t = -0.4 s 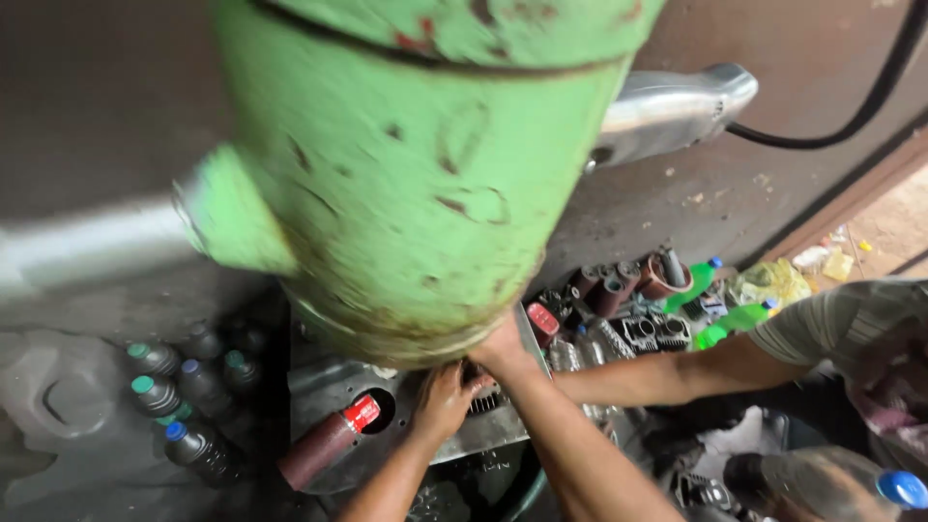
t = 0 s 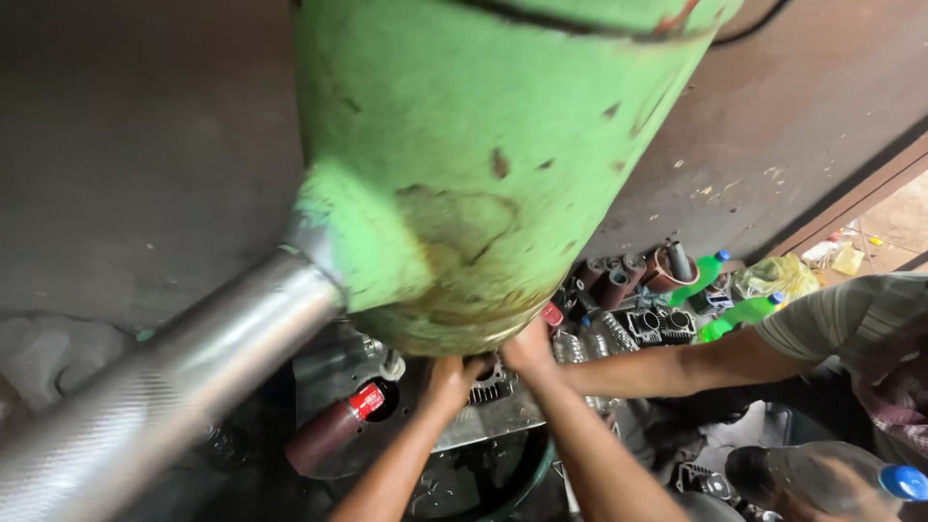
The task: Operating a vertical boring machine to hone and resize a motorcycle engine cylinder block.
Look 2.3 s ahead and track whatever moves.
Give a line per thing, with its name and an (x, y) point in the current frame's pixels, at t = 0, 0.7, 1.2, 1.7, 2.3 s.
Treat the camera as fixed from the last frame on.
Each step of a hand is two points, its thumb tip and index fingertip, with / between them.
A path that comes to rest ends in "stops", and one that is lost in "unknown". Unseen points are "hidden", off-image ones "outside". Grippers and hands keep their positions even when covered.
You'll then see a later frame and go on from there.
left hand: (481, 375)/(475, 340) (417, 429)/(423, 430) (428, 483)/(424, 480) (348, 389)/(351, 379) (348, 393)/(333, 365)
right hand: (485, 324)/(489, 295) (519, 397)/(535, 359) (512, 387)/(527, 342) stops

